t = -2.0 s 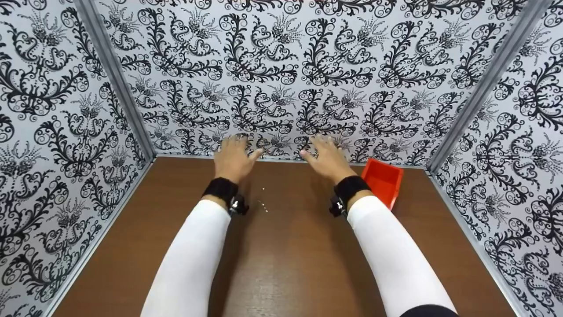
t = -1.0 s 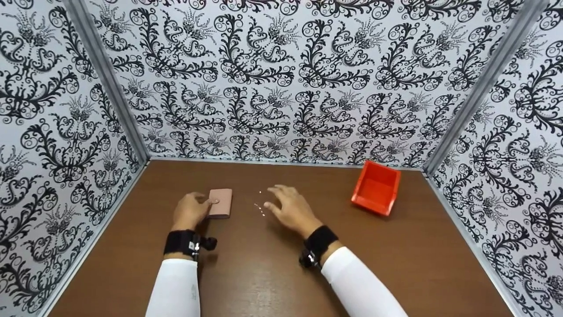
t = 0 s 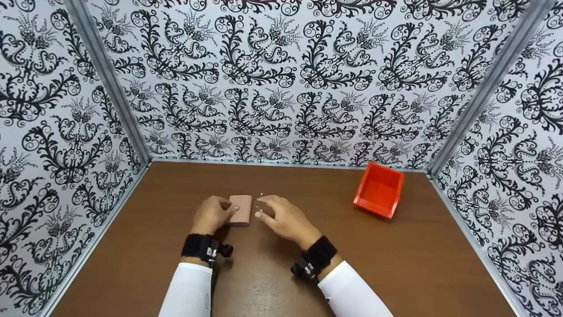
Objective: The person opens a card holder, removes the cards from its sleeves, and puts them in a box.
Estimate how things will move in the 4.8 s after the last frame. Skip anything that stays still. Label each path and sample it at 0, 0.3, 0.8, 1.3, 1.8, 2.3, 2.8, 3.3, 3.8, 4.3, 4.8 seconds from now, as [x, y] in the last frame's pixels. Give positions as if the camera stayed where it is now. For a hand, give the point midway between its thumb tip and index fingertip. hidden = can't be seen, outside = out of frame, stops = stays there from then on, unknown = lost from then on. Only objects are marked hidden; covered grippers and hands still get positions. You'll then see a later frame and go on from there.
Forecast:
pink card holder: [240, 210] [255, 212] [279, 215] [289, 223] [288, 226] [290, 226] [292, 226] [291, 226] [288, 226] stops
left hand: [236, 209] [251, 212] [275, 218] [285, 228] [285, 228] [284, 228] [284, 229] [283, 227] [281, 221] [271, 224] [273, 229]
right hand: [259, 209] [265, 211] [282, 223] [297, 238] [296, 241] [294, 239] [293, 241] [294, 239] [293, 240] [293, 241] [284, 236]

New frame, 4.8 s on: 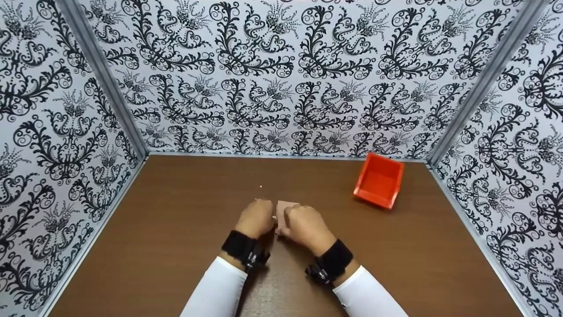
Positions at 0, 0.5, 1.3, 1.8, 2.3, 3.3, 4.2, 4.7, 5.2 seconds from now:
pink card holder: [284, 216] [288, 219] [302, 219] [302, 219] [302, 217] [300, 219] [298, 221] [299, 220] [302, 217]
black VIP card: hidden [289, 217] [289, 217] [289, 217] [289, 217] [291, 215] [293, 215] [301, 214] [322, 197]
left hand: [273, 221] [279, 222] [285, 226] [285, 225] [286, 224] [288, 221] [284, 221] [285, 224] [286, 226]
right hand: [284, 228] [290, 214] [321, 215] [318, 219] [315, 213] [298, 213] [298, 213] [304, 213] [328, 197]

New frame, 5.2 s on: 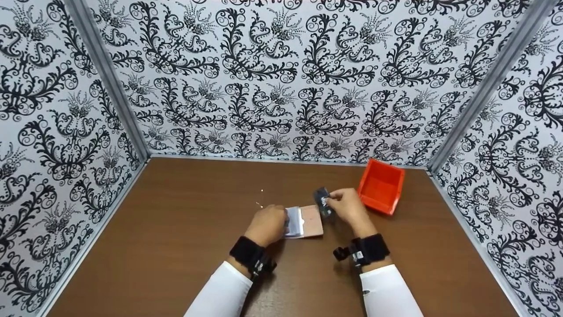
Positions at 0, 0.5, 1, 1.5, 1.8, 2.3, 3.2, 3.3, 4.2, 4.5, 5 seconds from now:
black VIP card: [324, 202] [352, 187] [374, 189] [370, 195] [368, 197] [364, 196] [374, 200] stops
right hand: [329, 203] [358, 190] [381, 193] [377, 199] [375, 202] [372, 197] [308, 212] [307, 213] [305, 218] [302, 223] [301, 229]

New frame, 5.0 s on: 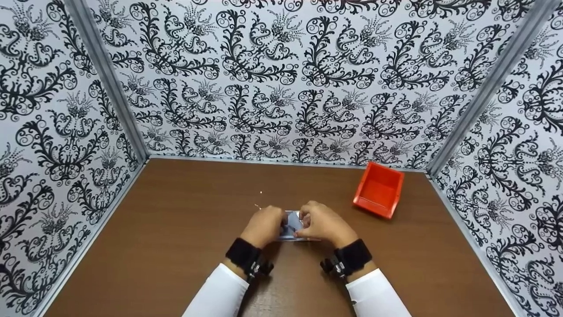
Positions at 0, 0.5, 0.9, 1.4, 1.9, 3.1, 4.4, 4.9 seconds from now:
right hand: [300, 231] [306, 221] [311, 219] [311, 225] [301, 223] stops

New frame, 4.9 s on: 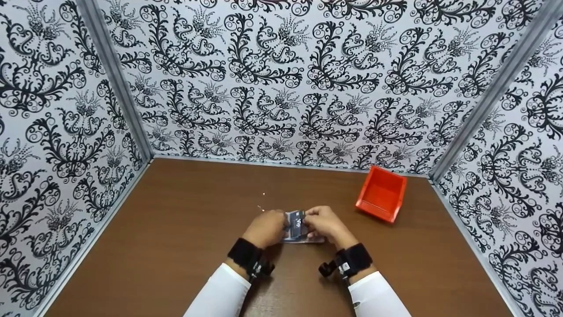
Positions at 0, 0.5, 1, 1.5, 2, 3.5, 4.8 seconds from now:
black VIP card: [296, 224] [296, 225] [306, 222] [334, 202] [372, 187] [367, 202] [374, 203]
right hand: [305, 223] [299, 224] [309, 223] [339, 203] [379, 190] [373, 207] [314, 213]

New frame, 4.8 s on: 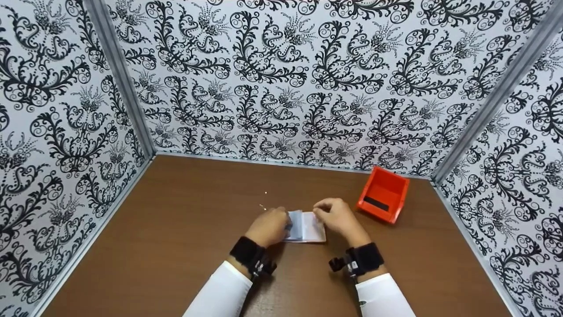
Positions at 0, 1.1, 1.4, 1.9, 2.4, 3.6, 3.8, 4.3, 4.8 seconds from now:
right hand: [316, 212] [311, 221] [311, 221] [310, 222] [301, 225] [306, 227] [312, 224] [322, 229] [320, 227]

